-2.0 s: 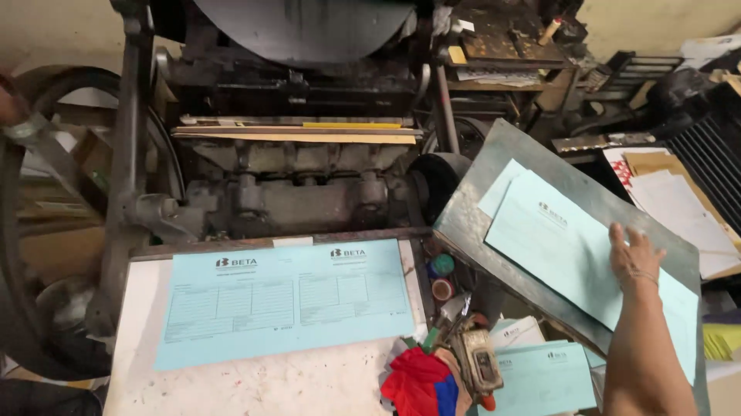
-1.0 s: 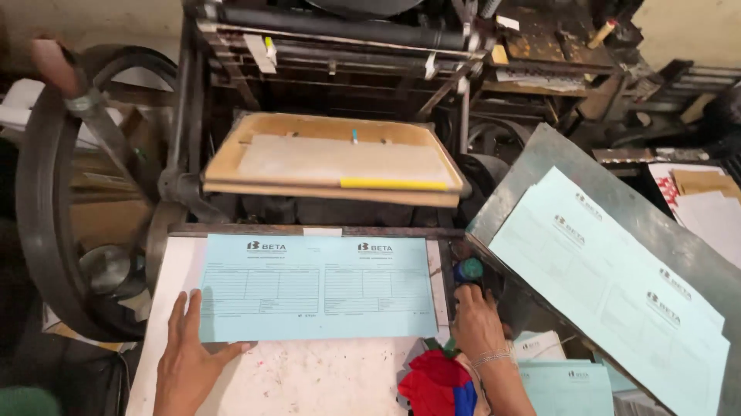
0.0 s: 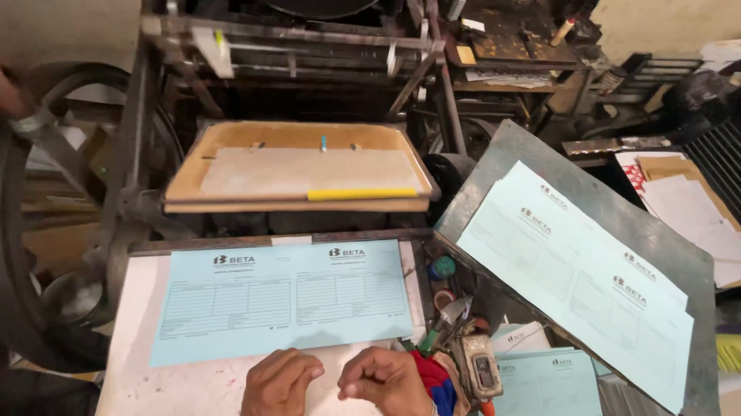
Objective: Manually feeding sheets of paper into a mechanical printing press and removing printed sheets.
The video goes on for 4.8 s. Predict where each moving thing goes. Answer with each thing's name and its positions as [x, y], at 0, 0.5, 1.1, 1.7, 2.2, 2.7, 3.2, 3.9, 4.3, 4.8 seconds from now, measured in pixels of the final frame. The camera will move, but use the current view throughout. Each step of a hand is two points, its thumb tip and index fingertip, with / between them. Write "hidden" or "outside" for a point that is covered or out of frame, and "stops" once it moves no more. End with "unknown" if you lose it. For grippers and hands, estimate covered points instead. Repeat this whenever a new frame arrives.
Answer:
press lever with orange handle: [32, 125] [32, 125] [32, 125] [55, 131] [84, 174] outside outside stops
light blue BETA form sheet: [573, 289] [573, 289] [519, 275] [396, 196] [318, 182] hidden hidden [291, 165] [278, 278] [280, 279]
light blue BETA form sheet: hidden hidden hidden hidden hidden [558, 245] [504, 270] [413, 204] [327, 184] hidden
left hand: [318, 367]/[319, 363] [368, 385]/[373, 374] [436, 279]/[452, 260] [81, 104]/[30, 53] [95, 135]/[32, 88] outside [398, 316]/[419, 292] [257, 219]/[243, 189] [180, 329]/[196, 296] [216, 352]/[179, 307]
right hand: [349, 377]/[353, 372] [468, 290]/[482, 272] [499, 310]/[492, 291] [453, 224]/[448, 216] [390, 196]/[380, 180] [493, 267]/[521, 244] [467, 309]/[461, 289] [493, 251]/[483, 242] [397, 186]/[393, 182] [386, 220]/[380, 196]

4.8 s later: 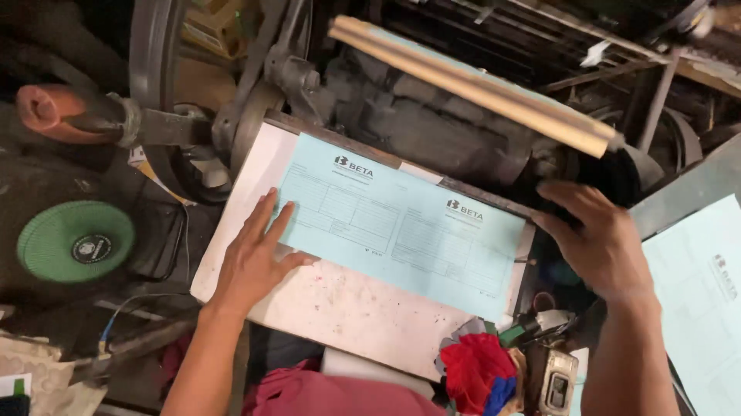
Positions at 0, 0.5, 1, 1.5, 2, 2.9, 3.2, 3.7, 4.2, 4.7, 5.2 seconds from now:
light blue BETA form sheet: hidden hidden hidden [457, 89] [387, 240] [389, 225] [389, 225] [389, 225] hidden hidden hidden
light blue BETA form sheet: [700, 306] [716, 330] [645, 339] [522, 176] [443, 102] hidden hidden [459, 98] [373, 227] [389, 216] [398, 224]
light blue BETA form sheet: hidden hidden hidden hidden [697, 271] [726, 390] [638, 324] [523, 206] [446, 99] hidden hidden
left hand: [307, 259]/[290, 203] [305, 259]/[288, 203] [521, 295]/[555, 283] [367, 129]/[378, 97] [271, 253]/[275, 218] [313, 247]/[289, 191] [498, 287]/[540, 270] [381, 132]/[383, 89] [258, 232]/[280, 212] [291, 250]/[267, 194] [306, 248]/[276, 186]
right hand: [540, 215]/[548, 185] [649, 353]/[672, 349] [568, 348]/[568, 329] [606, 267]/[600, 257] [512, 159]/[510, 147] [631, 343]/[649, 326] [555, 330]/[553, 304] [607, 300]/[606, 290] [526, 153]/[527, 145] [548, 254]/[567, 230] [621, 324]/[642, 312]

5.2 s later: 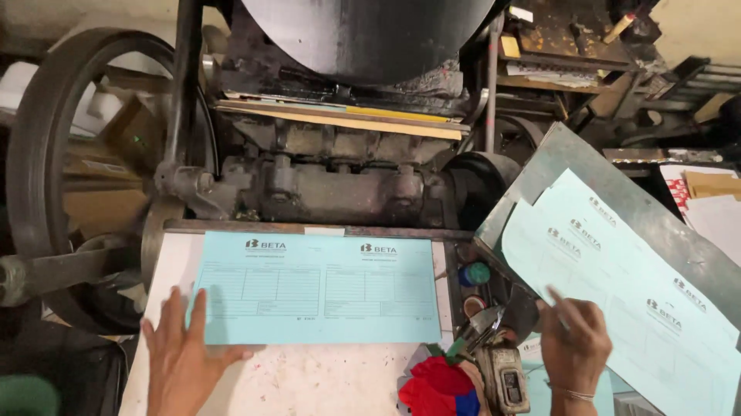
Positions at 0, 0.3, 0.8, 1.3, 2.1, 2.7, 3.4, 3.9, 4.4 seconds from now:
light blue BETA form sheet: hidden hidden [342, 166] [306, 290] [299, 298] [299, 298] [299, 298] hidden hidden
light blue BETA form sheet: [614, 310] [511, 300] [429, 223] [334, 162] hidden hidden [319, 240] [305, 290] [322, 290]
light blue BETA form sheet: hidden hidden hidden [584, 236] [610, 287] [582, 292] [379, 175] [345, 160] [346, 164]
light blue BETA form sheet: hidden hidden hidden hidden hidden hidden [554, 264] [554, 264] [605, 311]
left hand: [249, 340]/[201, 290] [407, 311]/[425, 281] [294, 204]/[289, 166] [204, 336]/[218, 310] [243, 344]/[193, 288] [480, 279]/[479, 278] [218, 272]/[238, 250] [241, 349]/[193, 293] [242, 345]/[197, 288]
right hand: [545, 305]/[555, 288] [473, 324]/[462, 304] [534, 287]/[526, 274] [421, 181]/[420, 174] [550, 306]/[564, 288] [551, 329]/[549, 308] [448, 202]/[442, 198] [405, 232]/[399, 210] [554, 315]/[561, 301]

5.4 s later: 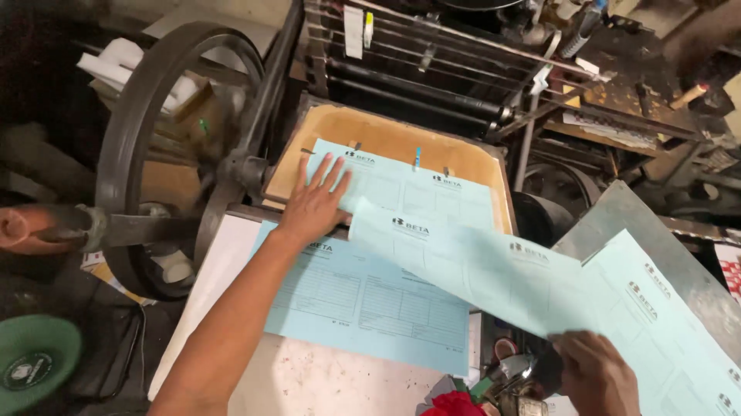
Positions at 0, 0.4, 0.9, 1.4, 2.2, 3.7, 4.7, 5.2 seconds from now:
light blue BETA form sheet: [405, 191] [354, 275] [349, 291] [360, 297] [360, 297] hidden hidden hidden
light blue BETA form sheet: [469, 266] [417, 200] [400, 157] [399, 166] [399, 181] [351, 301] [351, 301] hidden
light blue BETA form sheet: hidden [635, 308] [635, 308] [663, 382] [501, 264] hidden [386, 227] [336, 300]
light blue BETA form sheet: hidden hidden hidden hidden hidden [654, 384] [469, 218] [383, 171]
left hand: [350, 216]/[348, 175] [239, 273]/[260, 256] [274, 341]/[245, 280] [269, 324]/[246, 268] [367, 213]/[369, 174] [270, 322]/[245, 261] [307, 225]/[319, 205] [241, 334]/[239, 294]
right hand: [560, 348]/[553, 340] [507, 236]/[496, 231] [476, 246]/[480, 226] [585, 365]/[609, 346] [574, 369]/[574, 360] [585, 368]/[600, 351] [545, 297]/[537, 286] [457, 204]/[456, 198]

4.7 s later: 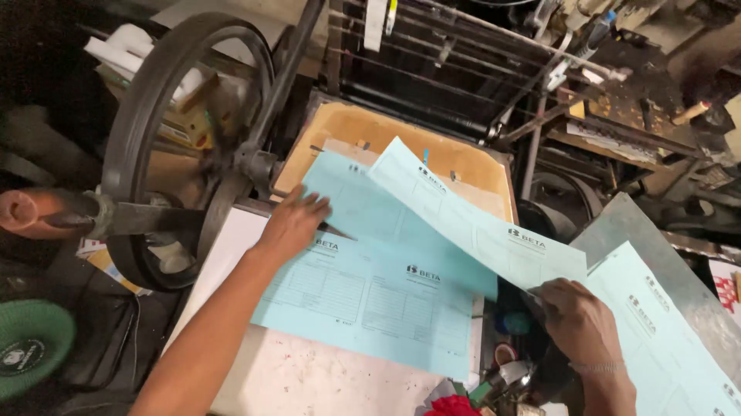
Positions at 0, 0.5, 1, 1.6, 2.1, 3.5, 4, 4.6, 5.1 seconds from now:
light blue BETA form sheet: [394, 231] [344, 301] [352, 296] [372, 307] [372, 307] hidden hidden hidden hidden
light blue BETA form sheet: [475, 225] [390, 177] hidden hidden [414, 199] [365, 306] [365, 306] [365, 306] hidden
light blue BETA form sheet: hidden [632, 306] [668, 368] [592, 375] [476, 277] hidden hidden [389, 230] [345, 289]
light blue BETA form sheet: hidden hidden hidden hidden hidden outside [632, 387] [479, 213] [389, 179]
left hand: [313, 227]/[326, 207] [244, 334]/[244, 293] [264, 336]/[244, 285] [484, 342]/[494, 332] [350, 213]/[360, 175] [289, 347]/[268, 276] [550, 369]/[561, 357] [307, 231]/[327, 218] [250, 327]/[247, 289]
right hand: [549, 305]/[542, 294] [462, 212]/[460, 206] [536, 331]/[585, 309] [519, 377]/[510, 352] [559, 358]/[552, 345] [601, 399]/[627, 385] [583, 395]/[580, 372] [550, 289]/[542, 278] [466, 212]/[461, 198]

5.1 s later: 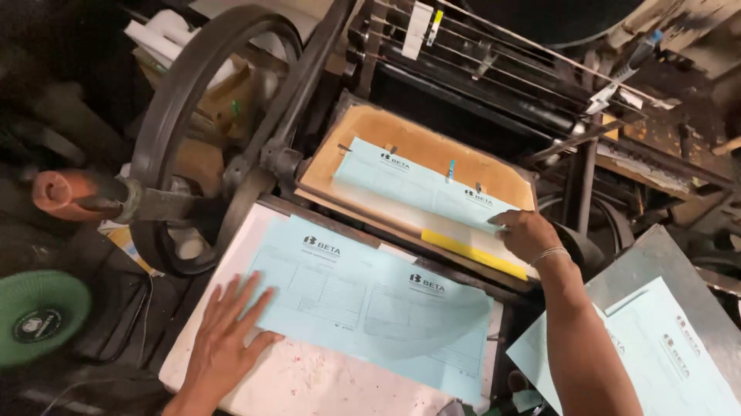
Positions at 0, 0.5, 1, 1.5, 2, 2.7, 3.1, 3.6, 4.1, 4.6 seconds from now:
light blue BETA form sheet: [370, 303] [373, 308] [400, 327] [400, 327] hidden hidden hidden hidden hidden hidden
light blue BETA form sheet: [423, 191] [430, 192] [438, 193] [448, 195] [383, 290] [368, 305] [375, 324] [375, 324] [375, 324] hidden
light blue BETA form sheet: [544, 358] outside outside [532, 303] [442, 210] hidden hidden [453, 200] [405, 277] [372, 312]
light blue BETA form sheet: hidden hidden hidden hidden [681, 379] outside outside [539, 356] [490, 235] [425, 197]
left hand: [272, 330]/[273, 292] [286, 335]/[269, 284] [492, 384]/[522, 376] [386, 229]/[397, 192] [261, 306]/[286, 291] [288, 336]/[272, 282] [414, 344]/[416, 309] [406, 250]/[422, 226] [296, 259]/[325, 244] [288, 344]/[277, 278]
right hand: [503, 235]/[498, 220] outside/[611, 392] outside/[558, 404] [603, 404]/[593, 385] [523, 258]/[522, 251] [586, 399]/[651, 392] [581, 414]/[584, 391] outside [559, 296]/[553, 285] [490, 245]/[488, 226]

